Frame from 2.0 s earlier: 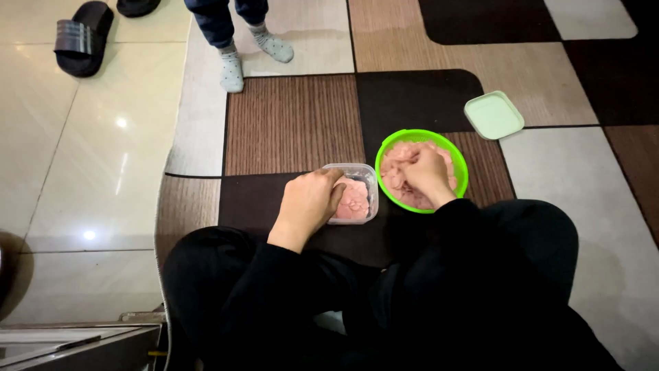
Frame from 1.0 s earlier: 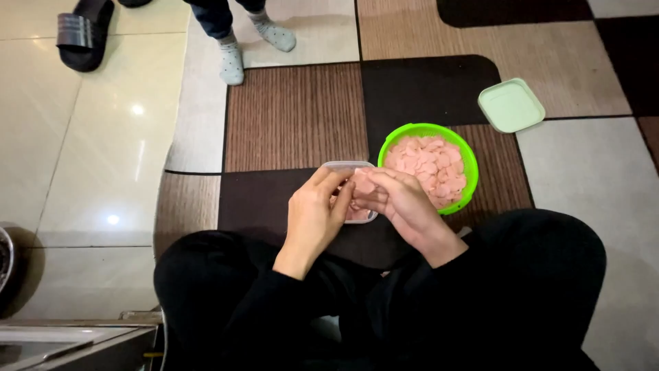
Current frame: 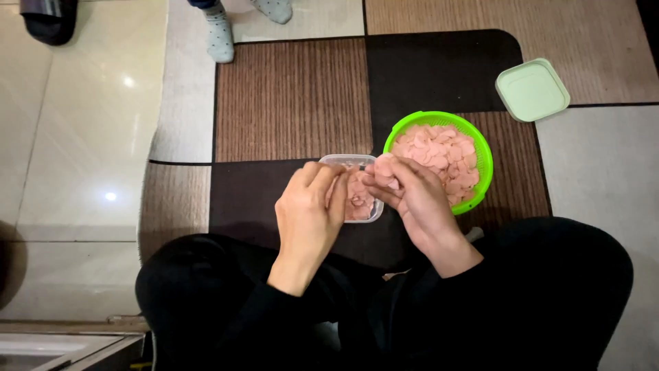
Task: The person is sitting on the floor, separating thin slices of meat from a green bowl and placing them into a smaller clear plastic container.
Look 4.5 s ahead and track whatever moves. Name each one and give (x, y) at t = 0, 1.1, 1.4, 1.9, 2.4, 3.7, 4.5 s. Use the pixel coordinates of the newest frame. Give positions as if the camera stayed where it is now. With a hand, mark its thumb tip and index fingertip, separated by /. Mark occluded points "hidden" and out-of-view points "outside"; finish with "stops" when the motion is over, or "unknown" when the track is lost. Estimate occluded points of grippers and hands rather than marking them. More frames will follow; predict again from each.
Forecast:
handful of thin pink meat slices: (384, 171) (376, 175) (368, 181) (364, 187) (370, 175) (377, 165) (384, 164)
left hand: (344, 176)/(346, 175) (350, 182)/(350, 177) (354, 184)/(358, 174) (355, 187)/(357, 182) (355, 185)/(357, 182) (349, 184)/(355, 175) (347, 181)/(349, 176)
right hand: (393, 157)/(384, 164) (383, 159)/(377, 162) (374, 168)/(367, 168) (366, 174)/(362, 178) (380, 162)/(373, 167) (378, 173)/(377, 149) (386, 165)/(389, 144)

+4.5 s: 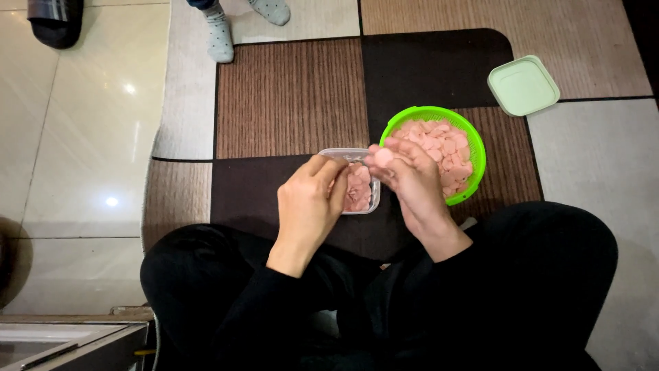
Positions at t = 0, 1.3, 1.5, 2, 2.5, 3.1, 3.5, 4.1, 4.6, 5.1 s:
handful of thin pink meat slices: (382, 158) (359, 181) (356, 181) hidden hidden hidden hidden hidden hidden hidden
handful of thin pink meat slices: hidden hidden hidden hidden hidden hidden hidden (414, 137) (367, 164) (373, 168)
left hand: (346, 172)/(349, 168) (351, 177)/(353, 164) (348, 178)/(348, 172) (328, 175)/(327, 172) (328, 173)/(325, 162) (340, 197)/(339, 175) (346, 196)/(345, 175) (353, 191)/(352, 167) (353, 178)/(351, 172) (352, 183)/(357, 174)
right hand: (384, 158)/(387, 139) (365, 191)/(357, 151) (367, 191)/(356, 149) (374, 163)/(382, 150) (375, 169)/(368, 154) (426, 152)/(420, 134) (403, 164)/(398, 154) (411, 137)/(419, 137) (362, 171)/(361, 169) (366, 173)/(362, 174)

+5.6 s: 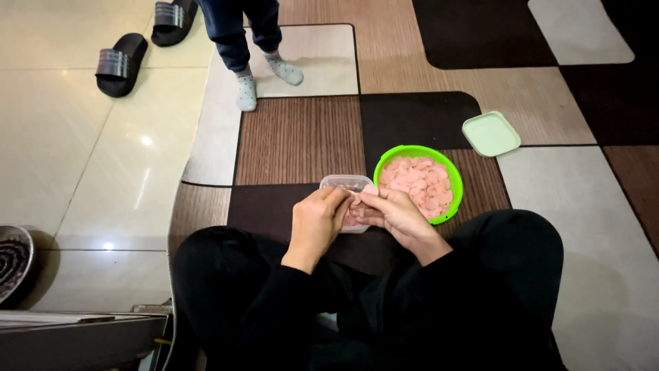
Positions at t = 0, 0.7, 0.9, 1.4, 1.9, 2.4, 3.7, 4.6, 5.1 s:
handful of thin pink meat slices: (369, 192) (369, 192) (372, 192) (368, 192) (370, 190) (368, 185) (354, 195) (363, 195) (355, 199)
left hand: (350, 200)/(349, 199) (349, 203)/(351, 201) (352, 202)/(351, 201) (356, 203)/(353, 204) (335, 198)/(335, 196) (341, 201)/(341, 197) (345, 201)/(346, 189) (336, 196)/(337, 194) (325, 197)/(328, 195)
right hand: (363, 194)/(358, 199) (362, 195)/(358, 201) (364, 193)/(359, 199) (363, 194)/(360, 200) (364, 193)/(364, 198) (370, 179)/(358, 185) (363, 193)/(358, 186) (364, 191)/(363, 188) (364, 199)/(360, 192)

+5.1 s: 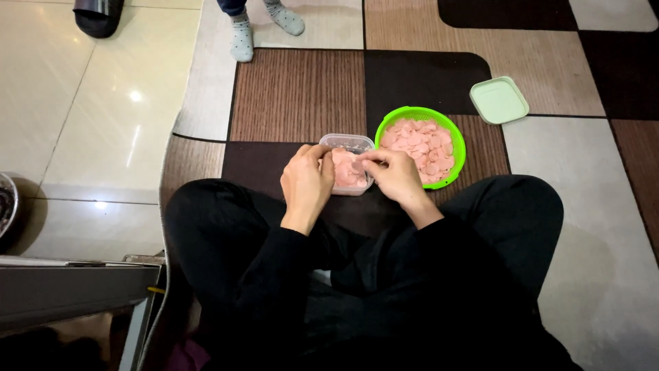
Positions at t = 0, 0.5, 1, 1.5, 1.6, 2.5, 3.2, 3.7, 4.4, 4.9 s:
handful of thin pink meat slices: hidden hidden hidden hidden hidden (430, 121) (359, 159) (355, 153) (368, 145) (360, 147)
left hand: (328, 158)/(330, 156) (336, 162)/(335, 158) (341, 166)/(339, 165) (344, 167)/(342, 162) (344, 167)/(343, 162) (344, 168)/(342, 161) (348, 151)/(348, 141) (343, 152)/(343, 148) (336, 146)/(338, 144) (351, 160)/(349, 154)
right hand: (367, 163)/(363, 156) (410, 133)/(403, 124) (421, 153)/(415, 131) (404, 149)/(398, 139) (405, 147)/(402, 142) (435, 107)/(435, 115) (363, 134)/(358, 149) (357, 154)/(354, 145) (372, 140)/(368, 135) (363, 146)/(360, 140)

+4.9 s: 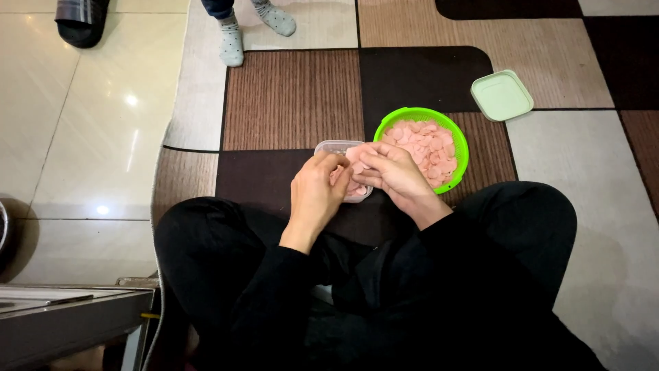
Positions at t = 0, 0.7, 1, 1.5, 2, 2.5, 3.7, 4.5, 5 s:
handful of thin pink meat slices: (359, 157) (353, 162) (354, 163) (365, 153) (355, 162) (372, 152) (360, 156) (366, 154) (359, 154)
left hand: (350, 173)/(347, 167) (344, 166)/(343, 154) (343, 170)/(341, 165) (328, 162)/(327, 160) (343, 167)/(340, 165) (334, 162)/(336, 160) (334, 160)/(333, 158) (335, 162)/(333, 162) (351, 167)/(349, 164)
right hand: (362, 155)/(359, 149) (357, 159)/(354, 150) (358, 161)/(355, 151) (368, 152)/(365, 141) (356, 158)/(353, 151) (378, 137)/(368, 146) (367, 150)/(364, 144) (373, 147)/(371, 142) (364, 149)/(361, 145)

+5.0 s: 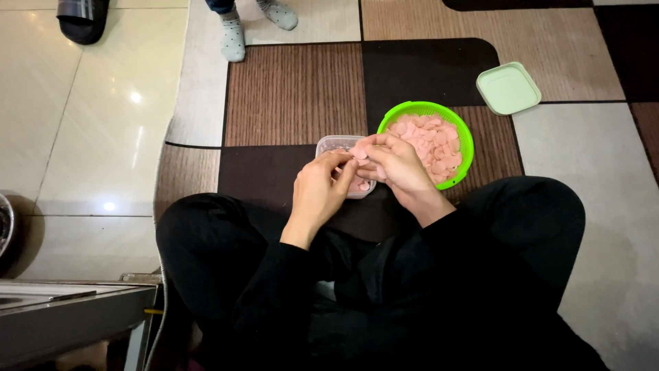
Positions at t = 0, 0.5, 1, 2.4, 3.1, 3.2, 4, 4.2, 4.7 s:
handful of thin pink meat slices: (361, 150) (383, 140) (369, 156) (365, 142) (354, 152) (359, 147) (350, 159) (349, 158) hidden
left hand: (354, 163)/(352, 161) (343, 164)/(345, 159) (364, 177)/(363, 160) (343, 154)/(342, 153) (343, 159)/(342, 157) (340, 157)/(339, 156) (344, 163)/(343, 154) (341, 162)/(341, 160) (336, 150)/(332, 149)
right hand: (367, 145)/(364, 141) (386, 132)/(382, 134) (374, 138)/(372, 141) (375, 138)/(371, 139) (361, 147)/(358, 151) (364, 143)/(361, 146) (356, 161)/(351, 153) (356, 161)/(351, 151) (414, 135)/(413, 132)

